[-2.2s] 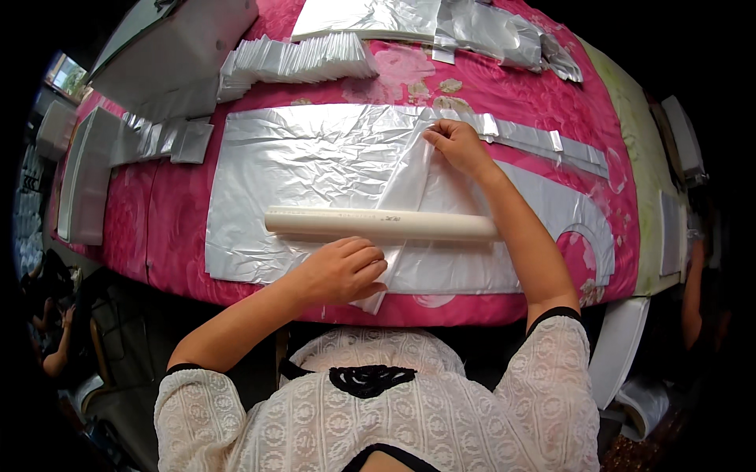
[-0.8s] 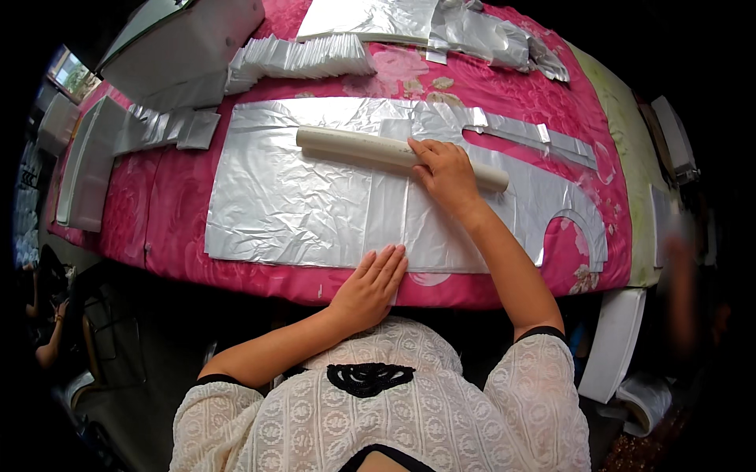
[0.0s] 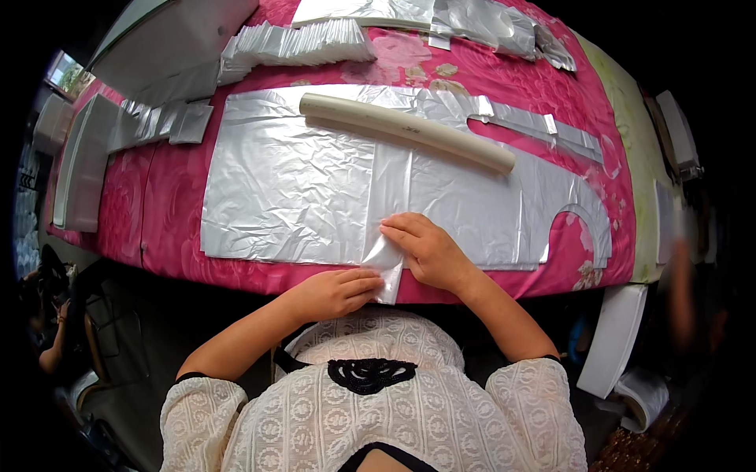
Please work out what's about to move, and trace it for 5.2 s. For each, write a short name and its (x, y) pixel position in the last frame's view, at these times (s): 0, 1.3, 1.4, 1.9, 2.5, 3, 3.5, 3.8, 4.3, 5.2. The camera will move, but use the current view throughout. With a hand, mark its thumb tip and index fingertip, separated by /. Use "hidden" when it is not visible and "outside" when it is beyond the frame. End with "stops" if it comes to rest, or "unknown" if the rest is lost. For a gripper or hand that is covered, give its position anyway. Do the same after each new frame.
thin white plastic apron: (389, 203) (396, 181) (395, 181) (393, 184) (393, 241) (390, 231) (388, 206) (387, 203) (394, 205) (383, 205)
left hand: (364, 303)/(373, 294) (400, 247)/(390, 195) (400, 247)/(388, 195) (378, 224)/(384, 208) (376, 279)/(387, 255) (370, 248)/(379, 223) (370, 207)/(352, 174) (376, 211)/(365, 170) (414, 241)/(388, 179) (374, 256)/(377, 230)
right hand: (408, 248)/(387, 229) (401, 203)/(409, 209) (404, 210)/(414, 203) (410, 209)/(399, 182) (411, 254)/(397, 247) (412, 237)/(409, 232) (403, 201)/(412, 216) (403, 197)/(411, 219) (402, 203)/(411, 217) (376, 216)/(379, 178)

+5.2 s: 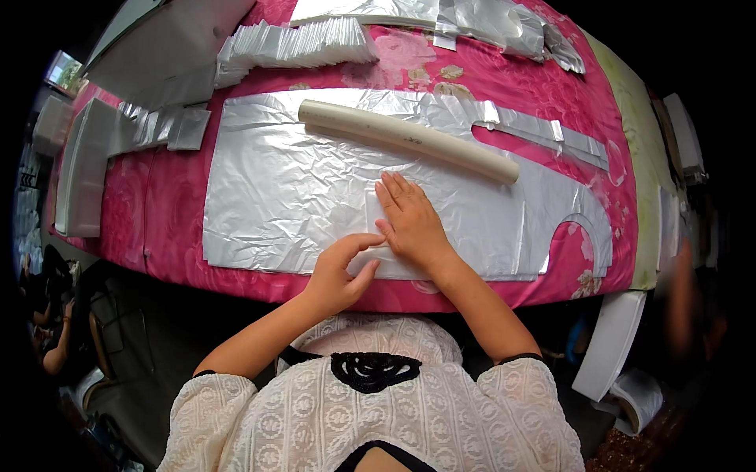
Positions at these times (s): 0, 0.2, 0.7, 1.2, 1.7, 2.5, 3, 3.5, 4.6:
white plastic pipe: (411, 136) (411, 136) (411, 136) (411, 136) (400, 135) (443, 194) stops
thin white plastic apron: (383, 215) (366, 252) (338, 274) (396, 44) stops
left hand: (374, 266)/(377, 240) (344, 322)/(348, 323) (322, 295)/(322, 286) (331, 268)/(331, 240) (338, 266)/(341, 240) (329, 367)/(348, 348) (345, 354)/(356, 341) (363, 355)/(360, 341) (306, 352)/(319, 324)
right hand: (376, 224)/(380, 186) (352, 271)/(359, 223) (333, 283)/(323, 268) (400, 41)/(405, 42) (415, 133)/(417, 104) (415, 371)/(408, 364) (404, 359)/(402, 349) (454, 382)/(459, 368) (429, 354)/(427, 332)

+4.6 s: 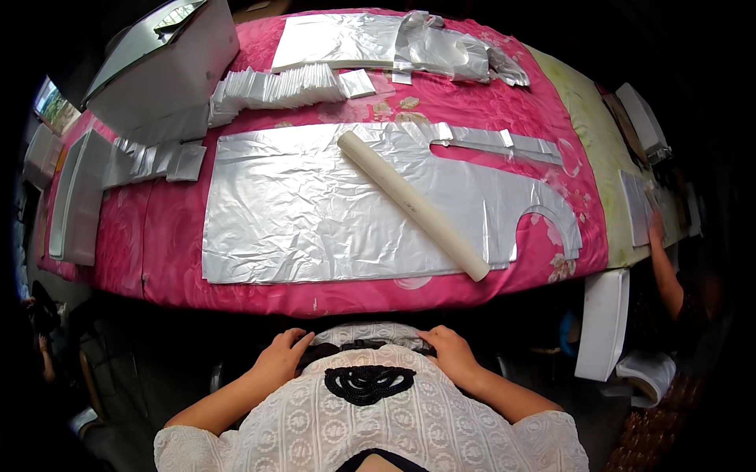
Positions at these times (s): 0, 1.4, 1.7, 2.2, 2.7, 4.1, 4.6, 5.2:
white plastic pipe: (411, 202) (411, 212) (416, 212) (421, 214) (425, 214) (424, 221) stops
thin white plastic apron: (359, 203) (359, 203) (359, 203) (389, 201) (381, 201) (356, 201) (360, 198) (334, 203)
left hand: (303, 367)/(314, 338) (405, 254)/(401, 212) (426, 261)/(422, 210) (434, 265)/(433, 216) (407, 235)/(408, 226) (411, 240)/(408, 204) (414, 246)/(409, 208) (400, 250)/(400, 214)
right hand: (421, 357)/(417, 336) (418, 267)/(431, 234) (489, 218)/(493, 195) (557, 215)/(561, 216) (400, 277)/(407, 261) (424, 234)/(434, 244) (495, 106)/(487, 99) (253, 249)/(249, 202)

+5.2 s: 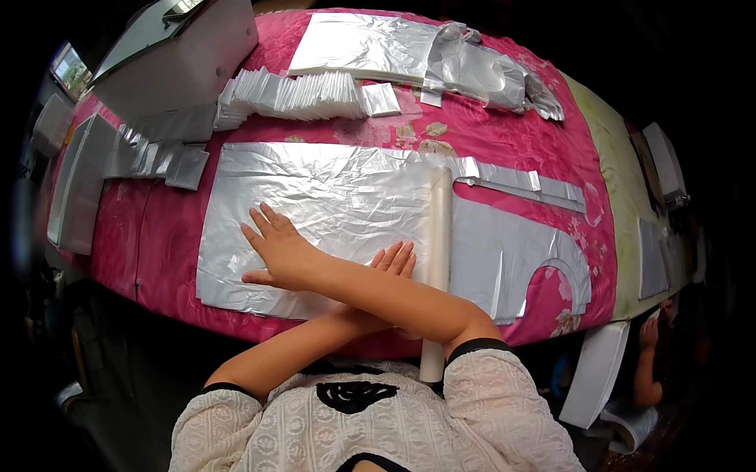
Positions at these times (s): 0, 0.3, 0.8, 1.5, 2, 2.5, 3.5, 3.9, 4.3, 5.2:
white plastic pipe: (438, 269) (441, 274) (315, 254) (228, 251) (304, 237) (349, 259) (326, 307) (295, 347) (369, 269) (434, 230)
thin white plastic apron: (343, 227) (330, 243) (304, 238) (238, 230) (317, 190) (362, 224) (361, 267) (426, 237) (385, 241) (380, 252)
left hand: (406, 293)/(411, 256) (309, 315)/(315, 287) (239, 322)/(235, 299) (248, 344)/(227, 318) (309, 360)/(312, 328) (327, 307)/(337, 312) (294, 360)/(307, 360) (248, 387)/(258, 371) (342, 305)/(350, 268) (387, 361)/(389, 306)
right hand: (251, 276)/(249, 224) (440, 295)/(439, 259) (269, 390)/(245, 366) (210, 255)/(219, 205) (270, 230)/(289, 201) (326, 258)/(336, 241) (421, 188)/(423, 194) (492, 168)/(493, 175) (414, 167)/(418, 171) (438, 244)/(440, 216)

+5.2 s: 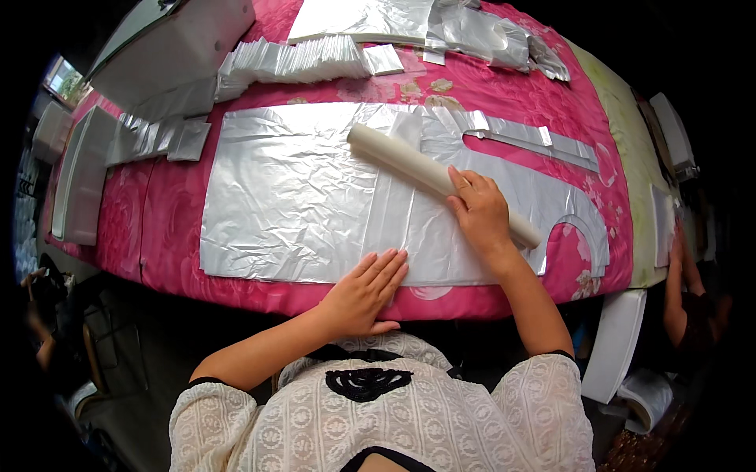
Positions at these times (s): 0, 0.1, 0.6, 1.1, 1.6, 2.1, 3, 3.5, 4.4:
white plastic pipe: (446, 183) (495, 165) (390, 199) (405, 137) stops
thin white plastic apron: (391, 206) (393, 204) (393, 222) (390, 224) (393, 225) (391, 198) (394, 199) (385, 240) (380, 213)
left hand: (402, 326)/(403, 265) (402, 325)/(404, 265) (395, 313)/(409, 282) (368, 323)/(387, 306) (366, 291)/(389, 261) (362, 214)/(356, 185) (376, 243)/(380, 232) (369, 291)/(389, 259) (368, 222)/(346, 186)
right hand: (451, 200)/(451, 169) (492, 175)/(497, 148) (403, 210)/(388, 184) (406, 232)/(379, 213) (406, 261)/(394, 244) (405, 218)/(406, 225) (414, 226)/(400, 194) (402, 260)/(393, 248) (394, 212)/(405, 228)

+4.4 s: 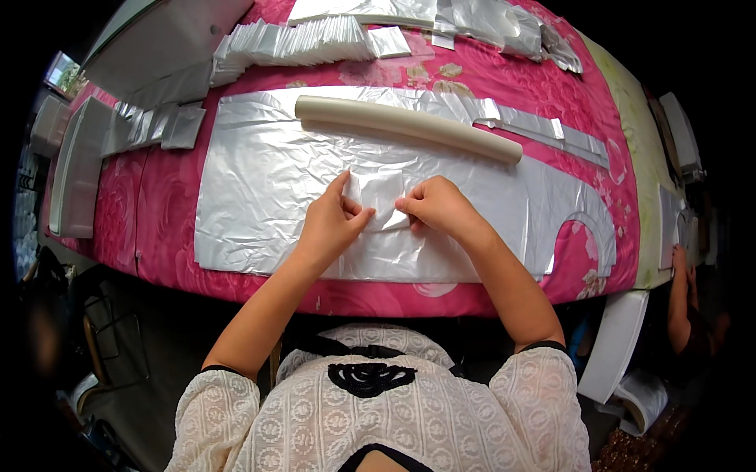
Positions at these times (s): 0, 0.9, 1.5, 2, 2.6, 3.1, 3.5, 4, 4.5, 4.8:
white plastic pipe: (411, 124) (411, 124) (411, 124) (411, 124) (411, 124) (417, 194) (423, 200) (442, 208) (433, 206) (429, 210)
thin white plastic apron: (383, 203) (388, 204) (323, 290) (378, 76) (401, 40) stops
thin white plastic apron: (352, 171) (352, 171) (352, 171) (352, 171) (352, 171) (352, 171) (352, 171) (414, 175) (373, 183) (365, 183)
left hand: (369, 213)/(347, 174) (402, 246)/(377, 181) (316, 307)/(324, 307) (315, 292)/(312, 258) (335, 291)/(335, 260) (408, 257)/(399, 192) (428, 249)/(421, 183) (448, 250)/(449, 194) (308, 200)/(312, 201) (261, 193)/(267, 192)
right hand: (397, 202)/(408, 219) (404, 206)/(409, 186) (306, 318)/(299, 277) (393, 78)/(388, 82) (413, 70)/(419, 59) (436, 254)/(445, 219) (538, 202)/(542, 183) (562, 205)/(568, 207) (428, 301)/(445, 287) (423, 315)/(445, 321)

